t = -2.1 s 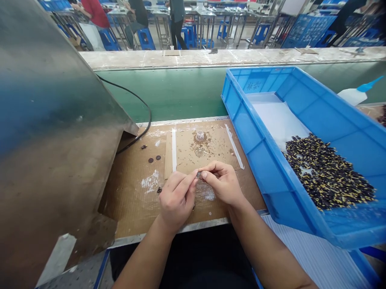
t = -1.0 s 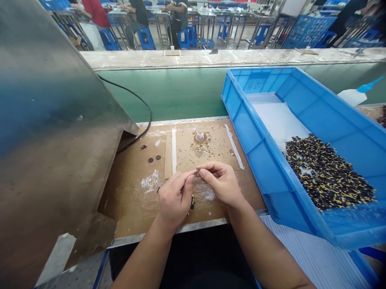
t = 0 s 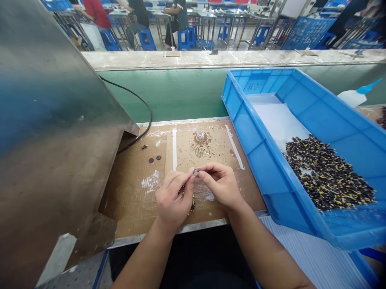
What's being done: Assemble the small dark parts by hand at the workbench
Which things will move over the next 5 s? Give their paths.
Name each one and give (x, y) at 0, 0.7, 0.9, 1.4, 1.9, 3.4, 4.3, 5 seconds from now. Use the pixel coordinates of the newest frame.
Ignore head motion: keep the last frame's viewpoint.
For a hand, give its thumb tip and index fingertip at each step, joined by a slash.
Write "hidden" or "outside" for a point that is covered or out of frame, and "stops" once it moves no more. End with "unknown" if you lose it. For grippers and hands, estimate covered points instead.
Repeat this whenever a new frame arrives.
white pleated paper sheet: (315, 258) (315, 258) (315, 258) (315, 258) (315, 258) outside outside outside
left hand: (193, 179)/(196, 172) (191, 179)/(196, 174) (192, 180)/(197, 176) (191, 180)/(192, 172) (188, 180)/(185, 163) (267, 237)/(268, 237) (267, 254)/(259, 251) (274, 285)/outside
right hand: (198, 174)/(197, 173) (200, 172)/(196, 171) (200, 172)/(197, 173) (201, 170)/(199, 174) (201, 175)/(196, 166) (314, 222)/(305, 217) outside outside

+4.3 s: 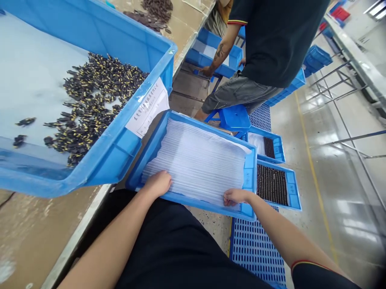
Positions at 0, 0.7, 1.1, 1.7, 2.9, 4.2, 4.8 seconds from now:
left hand: (172, 181)/(170, 184) (187, 187)/(190, 189) (185, 187)/(188, 188) (186, 182)/(189, 184) (182, 183)/(183, 182) (178, 156)/(178, 152) (178, 147)/(176, 136)
right hand: (226, 200)/(226, 203) (222, 186)/(224, 190) (221, 180)/(222, 186) (216, 172)/(219, 177) (212, 192)/(215, 192) (189, 146)/(182, 144) (178, 132)/(174, 128)

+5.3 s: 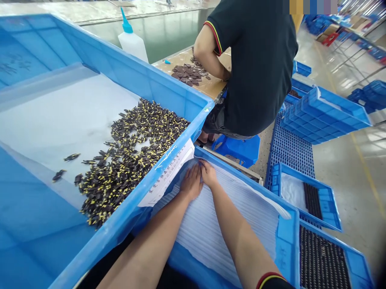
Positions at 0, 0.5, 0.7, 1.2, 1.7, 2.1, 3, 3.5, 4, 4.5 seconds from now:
left hand: (201, 181)/(201, 168) (203, 183)/(202, 168) (205, 183)/(206, 169) (213, 182)/(212, 170) (215, 182)/(216, 170) (220, 192)/(219, 171) unknown
right hand: (203, 166)/(198, 161) (226, 185)/(221, 178) (241, 196)/(236, 187) (241, 197)/(239, 188) (252, 200)/(251, 192) (239, 189)/(237, 187) (241, 188)/(239, 187) (247, 191)/(244, 190) (249, 193)/(247, 192) (251, 193)/(249, 191)

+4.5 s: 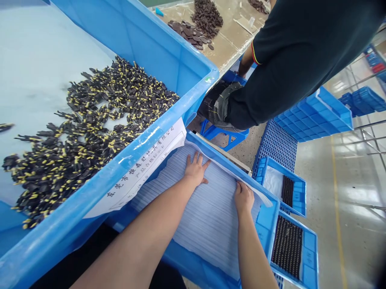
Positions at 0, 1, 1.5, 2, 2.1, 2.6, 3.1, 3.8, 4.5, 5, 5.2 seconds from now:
small dark plastic part: hidden hidden hidden hidden hidden (220, 180) (215, 173) (223, 174) (223, 172) (222, 170) (220, 169)
left hand: (208, 182)/(210, 160) (208, 183)/(209, 160) (207, 181)/(209, 160) (207, 182)/(209, 160) (208, 181)/(210, 160) (212, 178)/(211, 178) (212, 175)/(213, 178) (222, 172)/(223, 173) (219, 173)/(221, 171) stops
right hand: (239, 185)/(237, 183) (253, 195)/(251, 192) (265, 203)/(263, 203) (265, 209)/(264, 215) (260, 208)/(258, 212) (218, 184)/(216, 182) (223, 186)/(226, 179) (224, 186)/(230, 177) stops

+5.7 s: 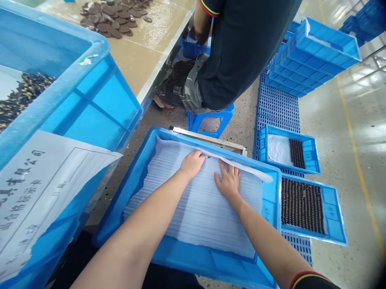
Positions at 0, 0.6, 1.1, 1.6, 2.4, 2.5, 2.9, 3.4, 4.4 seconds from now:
small dark plastic part: (207, 157) (198, 154) (189, 151) (192, 153) (184, 151) (183, 151) (178, 150) (173, 149) (160, 157)
left hand: (204, 159)/(204, 159) (194, 156)/(196, 156) (183, 153)/(186, 152) (186, 156)/(191, 154) (177, 153)/(181, 152) (175, 153)/(180, 153) (171, 152)/(173, 153) (166, 149)/(169, 153) (153, 165)/(159, 161)

